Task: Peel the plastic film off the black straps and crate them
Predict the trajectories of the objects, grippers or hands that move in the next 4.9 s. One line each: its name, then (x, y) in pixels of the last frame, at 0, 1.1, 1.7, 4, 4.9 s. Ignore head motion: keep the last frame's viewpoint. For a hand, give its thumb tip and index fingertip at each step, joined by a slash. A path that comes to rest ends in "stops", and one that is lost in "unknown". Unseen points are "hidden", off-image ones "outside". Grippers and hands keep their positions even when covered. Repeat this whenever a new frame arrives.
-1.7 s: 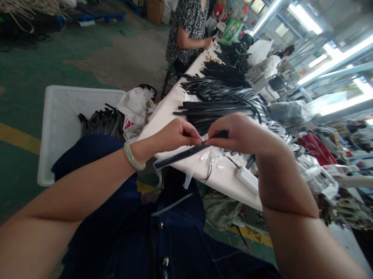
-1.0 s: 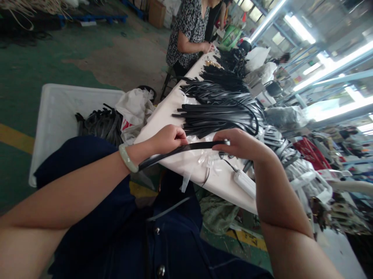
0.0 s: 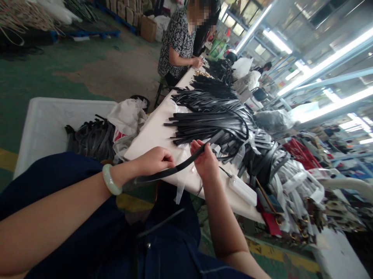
black strap: (180, 167) (220, 162) (177, 166) hidden hidden
clear plastic film sleeve: (149, 178) (203, 163) (196, 189) hidden hidden
left hand: (174, 166)/(172, 168) (163, 173)/(158, 180) (159, 169)/(161, 173) (93, 140)/(86, 141) (198, 177)/(191, 181)
right hand: (207, 143)/(197, 143) (271, 140)/(249, 129) (184, 170)/(187, 172) (189, 144)/(187, 141) (176, 184)/(171, 194)

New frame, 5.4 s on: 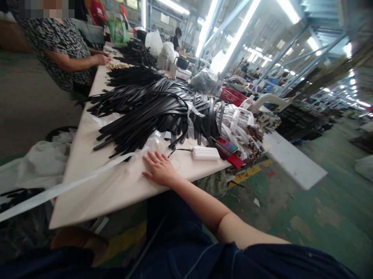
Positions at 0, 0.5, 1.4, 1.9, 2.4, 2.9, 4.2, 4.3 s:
black strap: hidden hidden (132, 144) (110, 166) (119, 167) (123, 167) (122, 174) (122, 174)
clear plastic film sleeve: (110, 222) (95, 230) (70, 229) (86, 221) (84, 217) (88, 212) (83, 231) (88, 228)
right hand: (142, 173)/(144, 156) (143, 168)/(147, 152) (132, 137)/(141, 142) (107, 165)/(107, 164) (114, 162)/(117, 165) (118, 161)/(121, 164) (113, 173)/(118, 175) (110, 178)/(115, 180)

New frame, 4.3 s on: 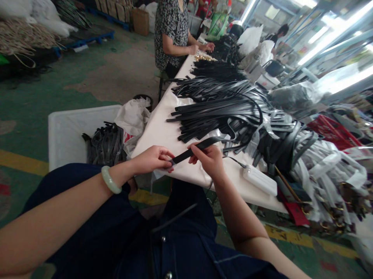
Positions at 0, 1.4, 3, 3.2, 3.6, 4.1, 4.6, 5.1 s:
black strap: (195, 149) (182, 170) (188, 170) (208, 164) (172, 173) (175, 168) (169, 168) (168, 159)
clear plastic film sleeve: (160, 171) (152, 183) (156, 190) (208, 164) (173, 177) (175, 168) (169, 174) (170, 159)
left hand: (175, 168)/(176, 161) (173, 174)/(179, 159) (180, 174)/(186, 169) unknown
right hand: (191, 147)/(188, 150) (192, 154)/(179, 153) (204, 152)/(193, 155) (283, 127)/(278, 137) (171, 174)/(173, 176) (185, 162)/(189, 163) (171, 169)/(176, 174) (179, 154)/(176, 147)

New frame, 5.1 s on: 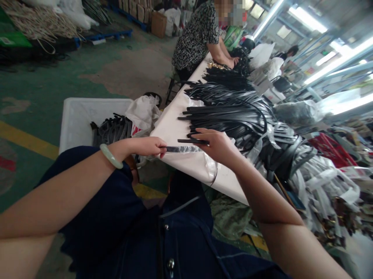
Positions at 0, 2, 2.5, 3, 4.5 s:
clear plastic film sleeve: hidden (208, 150) (203, 145) hidden (170, 158)
left hand: (163, 153)/(160, 158) (195, 149)/(205, 145) (204, 139)/(196, 144) unknown
right hand: (193, 145)/(190, 140) (210, 167)/(214, 156) (200, 154)/(203, 139) (199, 152)/(201, 141) (217, 129)/(221, 136)

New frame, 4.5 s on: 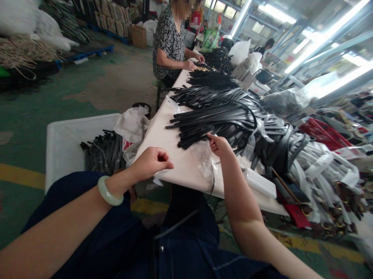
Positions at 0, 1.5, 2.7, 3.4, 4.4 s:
black strap: (211, 135) (195, 152) (184, 169) (189, 169) (195, 178)
clear plastic film sleeve: (156, 178) (164, 187) (152, 189) (157, 186) (169, 187)
left hand: (175, 168)/(166, 166) (177, 178)/(168, 185) (177, 174)/(169, 178) (178, 173)/(173, 176) (190, 178)/(180, 181)
right hand: (206, 134)/(211, 141) (176, 175)/(187, 180) (186, 164)/(179, 167) (186, 167)/(180, 163) (188, 179)/(181, 160)

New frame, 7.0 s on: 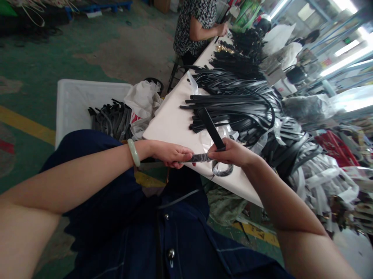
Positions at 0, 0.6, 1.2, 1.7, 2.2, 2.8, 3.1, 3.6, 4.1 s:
black strap: (199, 157) (196, 154) (166, 138) (104, 114) (93, 119) hidden hidden hidden hidden
clear plastic film sleeve: (199, 157) (194, 161) (165, 141) (100, 118) (92, 123) hidden hidden hidden hidden
clear plastic film sleeve: hidden hidden hidden hidden hidden hidden (203, 143) (203, 168) (170, 171)
right hand: (208, 157)/(208, 160) (194, 160)/(196, 164) (169, 147)/(178, 147) (117, 81)/(122, 95) unknown

